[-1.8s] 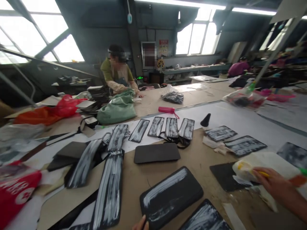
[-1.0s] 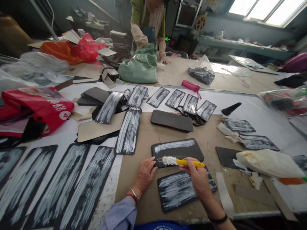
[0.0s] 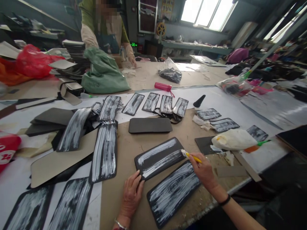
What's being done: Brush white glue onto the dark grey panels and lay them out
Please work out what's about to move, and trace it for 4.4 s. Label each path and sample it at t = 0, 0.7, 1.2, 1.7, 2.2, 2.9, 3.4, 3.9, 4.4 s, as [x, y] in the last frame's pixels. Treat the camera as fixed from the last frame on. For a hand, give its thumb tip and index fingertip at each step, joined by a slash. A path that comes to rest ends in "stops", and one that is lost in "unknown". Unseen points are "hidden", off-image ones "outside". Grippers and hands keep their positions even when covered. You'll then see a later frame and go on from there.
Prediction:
yellow-handled glue brush: [191, 157] [169, 161] [145, 183] [191, 147] [173, 160] [150, 179] [159, 171] [167, 164] [166, 165]
left hand: [141, 182]/[142, 177] [141, 182]/[142, 176] [140, 182]/[141, 176] [142, 182]/[142, 177] [142, 176]/[138, 171] [139, 174]/[140, 174] unknown
right hand: [191, 157]/[190, 157] [170, 164]/[166, 162] [146, 187]/[139, 185] [191, 145]/[190, 145] [172, 166]/[167, 162] [150, 185]/[145, 183] unknown

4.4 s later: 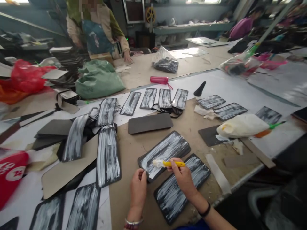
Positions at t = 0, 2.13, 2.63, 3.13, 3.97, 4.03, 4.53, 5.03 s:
yellow-handled glue brush: [169, 164] [177, 141] [179, 141] [193, 132] [166, 172] [165, 173] [172, 167] [174, 161]
dark grey rounded panel: [164, 155] [150, 168] [151, 170] [156, 165] [153, 165] [152, 164] [129, 154] [125, 135]
right hand: [172, 161]/[169, 162] [174, 143]/[175, 146] [172, 141]/[177, 148] [187, 129]/[187, 137] [166, 172]/[163, 170] [166, 175]/[162, 174] [177, 161]/[172, 164] [179, 155]/[173, 159]

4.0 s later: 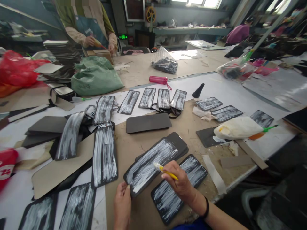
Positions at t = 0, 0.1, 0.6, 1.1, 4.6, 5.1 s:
yellow-handled glue brush: [166, 171] [165, 172] [171, 166] [173, 160] hidden [155, 154]
dark grey rounded panel: [151, 165] [151, 164] [129, 152] [125, 134] stops
left hand: [132, 183]/[128, 182] [131, 183]/[128, 182] [110, 179]/[107, 179] [124, 153]/[120, 154] [150, 178]/[150, 169] [149, 178]/[148, 170]
right hand: [165, 172]/[162, 170] [165, 175]/[161, 173] [177, 161]/[172, 164] [179, 155]/[172, 159] unknown

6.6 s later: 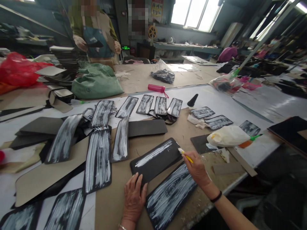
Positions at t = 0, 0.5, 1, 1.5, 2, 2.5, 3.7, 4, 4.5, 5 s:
yellow-handled glue brush: [186, 156] [154, 184] [158, 176] [193, 153] [150, 168] [181, 147] [195, 147] [162, 163] [156, 180] [173, 163]
left hand: [144, 184]/[142, 176] [138, 185]/[139, 175] [137, 185]/[139, 177] [140, 186]/[140, 179] [140, 187]/[141, 177] [140, 187]/[140, 177] [139, 186]/[140, 177] [139, 187]/[139, 179] [140, 188]/[139, 181] [139, 181]/[137, 174]
right hand: [184, 156]/[182, 155] [153, 186]/[149, 184] [159, 172]/[159, 173] [194, 151]/[194, 152] [153, 164]/[153, 166] [180, 145]/[181, 146] [194, 145]/[194, 146] [161, 162]/[160, 162] [157, 181]/[154, 181] [172, 162]/[170, 162]

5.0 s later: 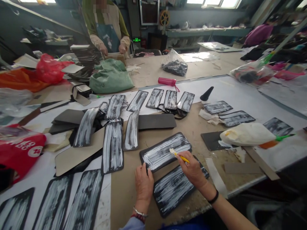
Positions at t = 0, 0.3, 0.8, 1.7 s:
left hand: [148, 169]/[146, 163] [149, 167]/[147, 162] [147, 166]/[148, 170] [148, 160]/[146, 162]

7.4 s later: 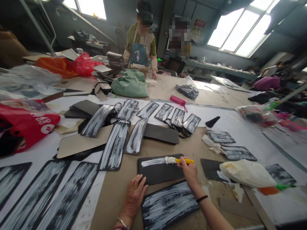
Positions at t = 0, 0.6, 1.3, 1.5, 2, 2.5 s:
yellow-handled glue brush: [179, 160] [193, 164] [177, 177] [199, 175] [171, 185] [161, 186]
left hand: [144, 185]/[146, 178] [142, 184]/[145, 176] [141, 186]/[143, 178] [141, 186]/[144, 178] [142, 186]/[143, 179] [140, 186]/[141, 183]
right hand: [181, 156]/[180, 158] [194, 161]/[193, 162] [179, 173]/[179, 174] [201, 171]/[199, 173] [171, 187]/[167, 184] [160, 186]/[158, 185]

